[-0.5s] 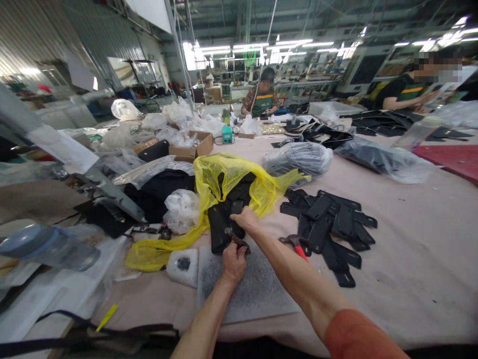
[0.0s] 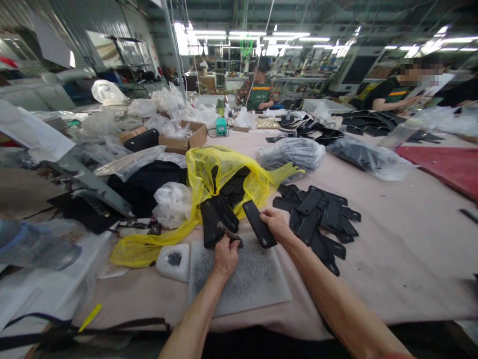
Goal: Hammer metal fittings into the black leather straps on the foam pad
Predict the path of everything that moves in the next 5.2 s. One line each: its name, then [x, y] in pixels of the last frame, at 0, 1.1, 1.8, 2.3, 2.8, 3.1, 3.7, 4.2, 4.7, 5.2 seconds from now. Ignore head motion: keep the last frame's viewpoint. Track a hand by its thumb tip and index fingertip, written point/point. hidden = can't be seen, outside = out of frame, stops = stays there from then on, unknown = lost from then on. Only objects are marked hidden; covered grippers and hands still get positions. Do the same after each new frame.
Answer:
black leather strap: [258, 223] [254, 264] [255, 264] [259, 259] [258, 266] [247, 258] [251, 263] stops
right hand: [260, 217]/[258, 218] [259, 257]/[255, 248] [260, 264]/[254, 246] [268, 255]/[275, 259] [258, 260]/[257, 244] [246, 256]/[246, 241] [250, 267]/[249, 250] [252, 235]/[251, 238] [268, 235]/[267, 239] [260, 255]/[257, 246]

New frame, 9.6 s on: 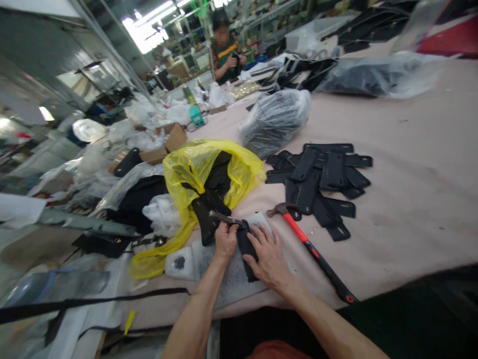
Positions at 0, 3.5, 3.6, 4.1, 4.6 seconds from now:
black leather strap: [247, 250] [241, 262] stops
metal punch tool: [226, 218] [174, 237] [198, 229] [230, 241] [236, 245]
left hand: [236, 224]/[238, 222] [208, 269]/[213, 266] [183, 271]/[187, 269] [179, 269]/[183, 268] [181, 265]/[184, 267]
right hand: [248, 254]/[247, 237] [164, 236]/[172, 235] [191, 223]/[196, 227] [226, 233]/[227, 235] [230, 235]/[233, 239]

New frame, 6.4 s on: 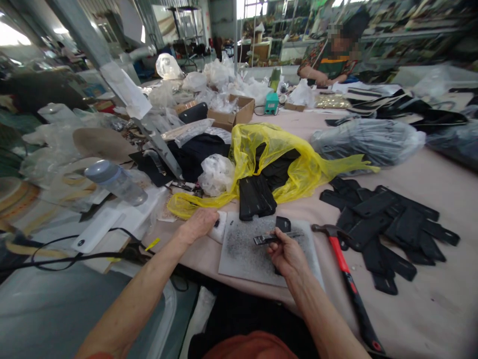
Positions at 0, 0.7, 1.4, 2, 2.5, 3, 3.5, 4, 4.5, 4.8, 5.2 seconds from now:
metal punch tool: [277, 237] [279, 238] [275, 238] [282, 240] [285, 235] [288, 230] [254, 209] [273, 200] [276, 205] stops
left hand: [213, 219]/[214, 223] [213, 218]/[216, 223] [202, 219]/[203, 220] [197, 229]/[201, 230] [226, 222]/[232, 222] [284, 246]/[290, 246] [268, 223]/[263, 218] [283, 212]/[281, 209] [284, 216]/[284, 214] stops

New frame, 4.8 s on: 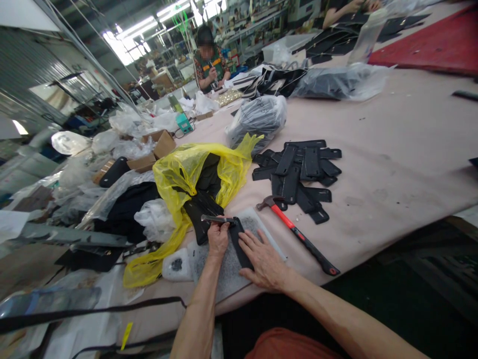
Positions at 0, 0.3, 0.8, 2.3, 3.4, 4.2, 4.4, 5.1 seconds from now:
black leather strap: [240, 244] [240, 243] [241, 245] [241, 249] [241, 249] [239, 245] [240, 246] [237, 228]
metal punch tool: [217, 219] [218, 219] [227, 215] [231, 214] [230, 215] [213, 213] [210, 223] [219, 237]
claw hammer with red and black handle: [297, 232] [297, 232] [297, 232] [267, 217] [293, 224] [297, 234] stops
left hand: [226, 222]/[228, 219] [228, 221]/[229, 218] [232, 220]/[234, 217] [232, 222]/[235, 218] [232, 222]/[234, 218] [223, 218]/[224, 217] [221, 228]/[223, 226] [230, 240]/[234, 237]

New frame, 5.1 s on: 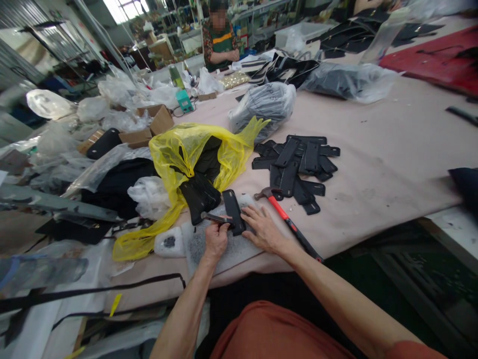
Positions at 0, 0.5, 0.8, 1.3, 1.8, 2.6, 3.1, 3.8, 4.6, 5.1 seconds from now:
metal punch tool: [216, 218] [221, 222] [223, 223] [236, 222] [234, 218] [238, 216] [239, 218] [232, 220] [219, 222] [223, 225]
claw hammer with red and black handle: [289, 221] [289, 221] [289, 221] [289, 221] [289, 224] [299, 226] [315, 230] [293, 223] stops
left hand: [226, 222]/[230, 219] [232, 225]/[235, 222] [233, 225]/[236, 222] [236, 226]/[241, 220] [237, 227]/[241, 222] [237, 227]/[240, 225] [237, 227]/[241, 225] [235, 226]/[240, 220] [230, 225]/[233, 223] [233, 227]/[237, 222]
right hand: [246, 234]/[240, 217] [245, 233]/[240, 216] [246, 233]/[241, 216] [247, 232]/[241, 216] [280, 220]/[279, 217] unknown

